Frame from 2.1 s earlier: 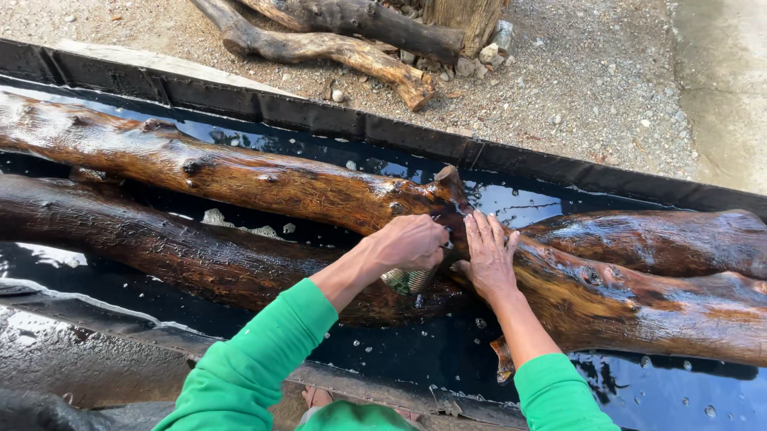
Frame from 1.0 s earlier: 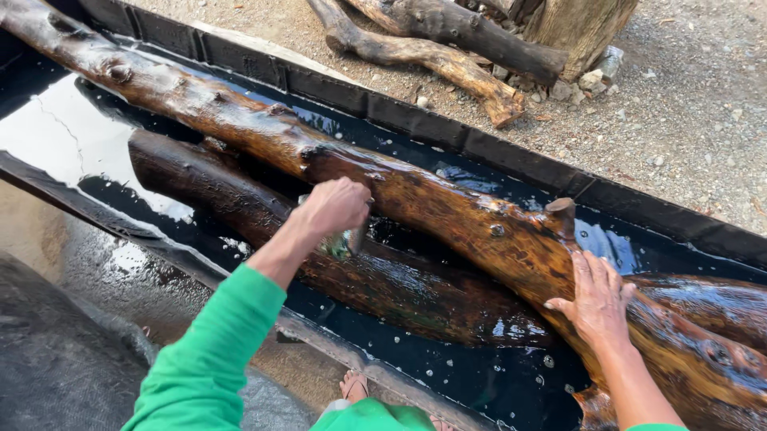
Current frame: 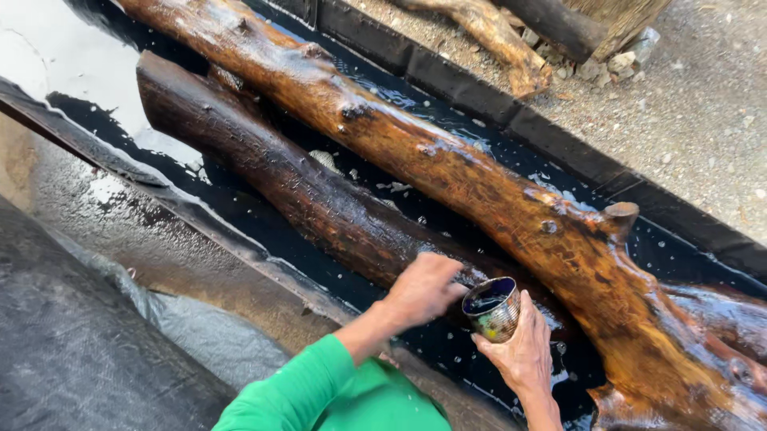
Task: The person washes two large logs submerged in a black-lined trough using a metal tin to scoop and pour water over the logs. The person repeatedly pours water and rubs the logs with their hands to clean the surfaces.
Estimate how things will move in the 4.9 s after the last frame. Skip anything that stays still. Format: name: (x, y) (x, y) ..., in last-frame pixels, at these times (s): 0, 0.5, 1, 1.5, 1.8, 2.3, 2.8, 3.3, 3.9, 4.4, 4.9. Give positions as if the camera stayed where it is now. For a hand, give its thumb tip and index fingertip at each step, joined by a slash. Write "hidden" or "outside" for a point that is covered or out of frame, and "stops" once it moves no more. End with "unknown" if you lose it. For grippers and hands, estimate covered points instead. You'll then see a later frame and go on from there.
ribbed metal tin can: (495, 310) (477, 293) (448, 264) (517, 373) (523, 379) (523, 347) (465, 286) (491, 316) (526, 376) (515, 355) (476, 292)
left hand: (459, 294)/(454, 271) (379, 281)/(391, 213) (375, 276)/(388, 207) (374, 280)/(387, 212) (373, 280)/(386, 212) (376, 279)/(387, 211) stops
right hand: (475, 337)/(529, 288) (472, 329)/(494, 264) (450, 302)/(460, 235) (520, 413)/(533, 345) (524, 409)/(530, 349) (512, 386)/(548, 324) (472, 319)/(474, 258) (495, 354)/(514, 290) (528, 411)/(540, 351) (504, 391)/(542, 331) (479, 328)/(498, 267)

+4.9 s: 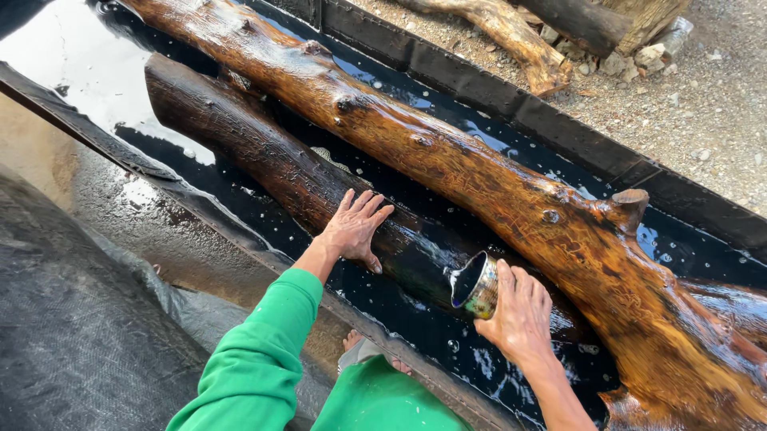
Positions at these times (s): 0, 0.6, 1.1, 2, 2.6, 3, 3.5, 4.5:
ribbed metal tin can: (478, 286) (453, 258) (532, 373) (542, 366) (565, 357) (540, 377) (526, 377) (520, 315)
right hand: (481, 324)/(501, 260) (457, 293)/(459, 228) (537, 414)/(552, 345) (523, 392)/(572, 353) (551, 354)/(593, 347) (525, 389)/(566, 350) (517, 409)/(546, 354) (502, 348)/(551, 296)

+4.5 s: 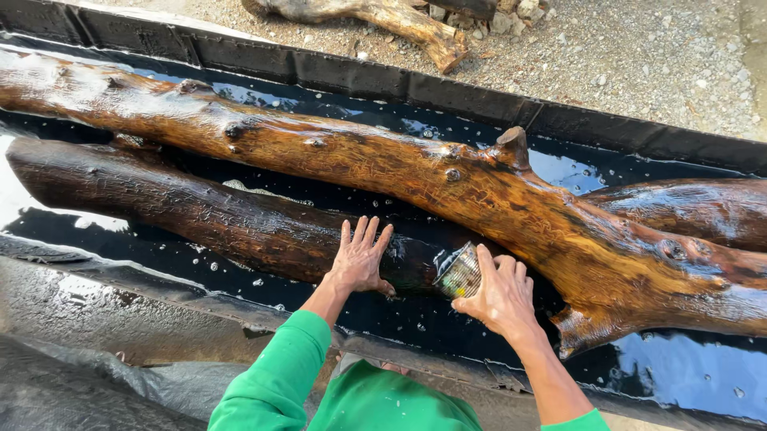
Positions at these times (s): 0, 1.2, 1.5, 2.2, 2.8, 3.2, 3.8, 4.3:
ribbed metal tin can: (461, 272) (492, 325) (496, 313) (464, 262) (491, 322) (490, 327) (493, 315) (505, 291)
right hand: (456, 308)/(483, 245) (491, 358)/(502, 297) (485, 338)/(520, 283) (459, 297)/(477, 233) (504, 354)/(496, 291) (501, 360)/(496, 300) (491, 351)/(514, 290) (496, 292)/(518, 270)

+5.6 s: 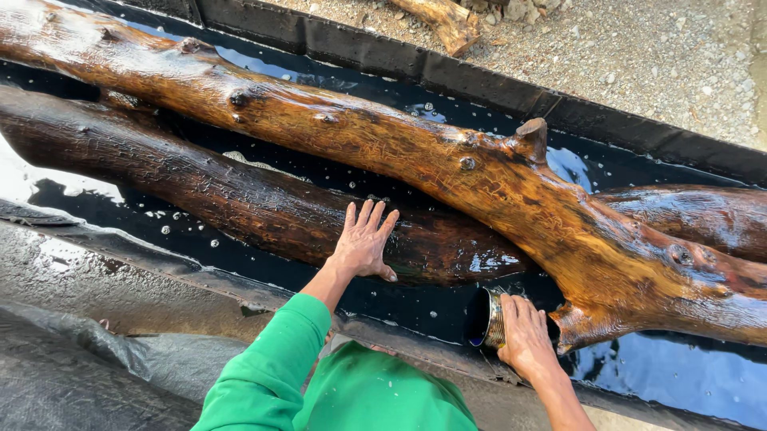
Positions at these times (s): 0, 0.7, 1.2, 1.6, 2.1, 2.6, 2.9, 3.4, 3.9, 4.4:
ribbed metal tin can: (493, 318) (493, 307) (445, 270) (399, 249) (344, 226) (274, 192) (234, 173) (158, 134) (93, 97) (70, 89)
left hand: (393, 283)/(394, 209) (394, 282)/(394, 210) (380, 274)/(377, 210) (353, 261)/(347, 202) (314, 250)/(312, 192) (261, 223)/(262, 170) (224, 201)/(221, 149) (135, 166)/(119, 107) (102, 161)/(28, 73) (96, 155)/(24, 71)
right hand: (504, 351)/(503, 293) (493, 344)/(509, 283) (446, 309)/(469, 248) (402, 289)/(420, 222) (348, 265)/(367, 197) (286, 230)/(291, 160) (252, 205)/(246, 137) (182, 169)/(165, 96) (123, 132)/(94, 57) (107, 124)/(67, 51)

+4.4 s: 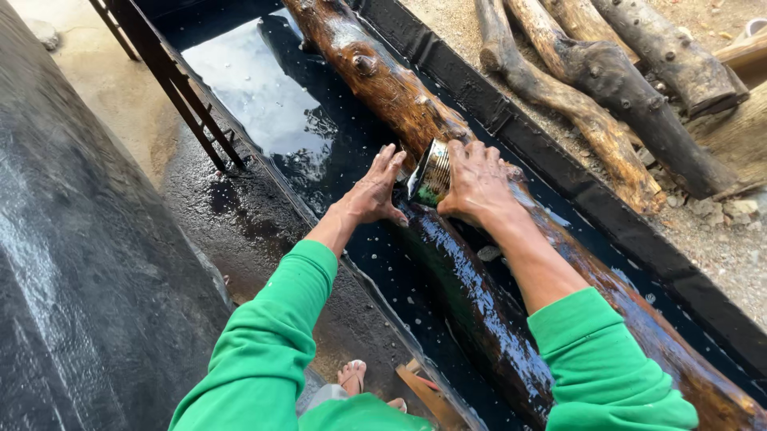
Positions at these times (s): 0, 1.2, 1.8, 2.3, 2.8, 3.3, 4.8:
ribbed metal tin can: (434, 175) (428, 170) (426, 167) (400, 151) (342, 166) (343, 191) (381, 117)
left hand: (409, 225)/(410, 144) (412, 233)/(405, 157) (398, 219)/(386, 157) (391, 179)/(396, 160) (339, 148)/(338, 153) (352, 172)/(350, 177) (379, 112)/(385, 111)
right hand: (441, 214)/(452, 149) (437, 210)/(434, 137) (431, 210)/(448, 137) (381, 189)/(440, 134) (414, 212)/(446, 205) (416, 211)/(440, 209) (480, 231)/(534, 205)

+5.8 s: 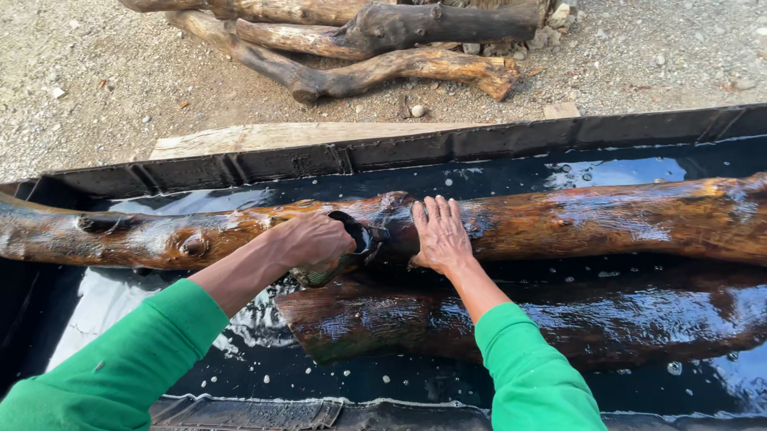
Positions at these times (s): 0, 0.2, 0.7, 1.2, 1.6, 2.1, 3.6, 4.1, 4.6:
ribbed metal tin can: (336, 251) (347, 250) (353, 255) (422, 256) (372, 258) (415, 258) (260, 354) (278, 349) (265, 349)
left hand: (329, 254)/(336, 252) (346, 249)/(352, 253) (361, 247)/(354, 249) (434, 239)/(428, 241) (390, 246)/(384, 242) (433, 247)/(428, 243) (242, 342)/(243, 339) (265, 329)/(264, 332) (263, 335)/(259, 338)
right hand: (412, 262)/(419, 201) (412, 262)/(420, 204) (456, 262)/(469, 204) (479, 267)/(485, 202) (477, 266)/(483, 203) (478, 269)/(486, 200) (496, 253)/(493, 203) (491, 251)/(495, 211) (488, 243)/(505, 206)

